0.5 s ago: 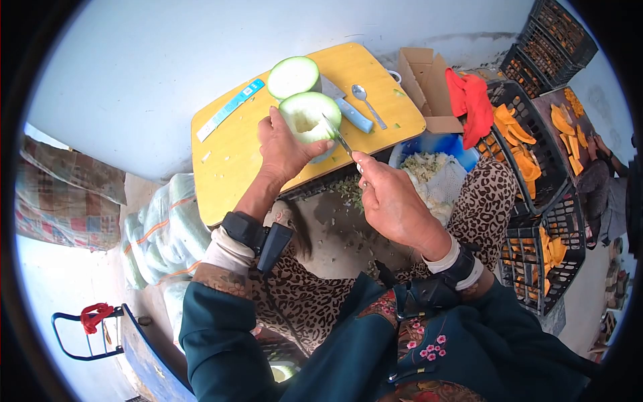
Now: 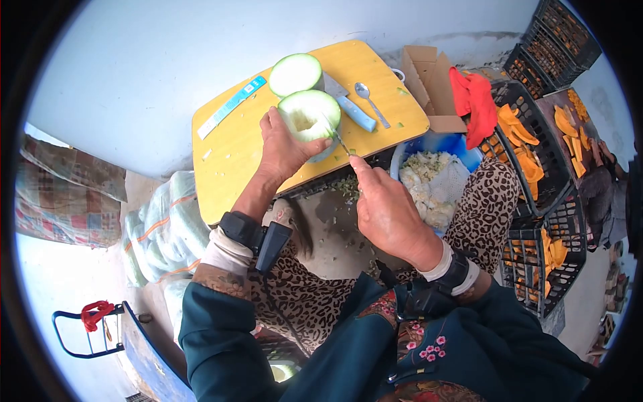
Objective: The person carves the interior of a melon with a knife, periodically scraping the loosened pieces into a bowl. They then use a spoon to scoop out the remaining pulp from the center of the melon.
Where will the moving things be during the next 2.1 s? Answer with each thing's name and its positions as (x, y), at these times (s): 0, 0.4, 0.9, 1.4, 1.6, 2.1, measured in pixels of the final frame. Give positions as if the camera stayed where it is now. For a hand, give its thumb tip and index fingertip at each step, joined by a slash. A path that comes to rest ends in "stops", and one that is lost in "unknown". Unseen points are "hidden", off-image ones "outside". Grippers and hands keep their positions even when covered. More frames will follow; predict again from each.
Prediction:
small carving knife: (346, 149) (338, 137) (350, 162) (352, 149) stops
right hand: (362, 199)/(359, 157) (354, 178)/(348, 142) (376, 212)/(367, 176) (377, 192)/(366, 158) (380, 196)/(367, 166) (382, 194)/(371, 164)

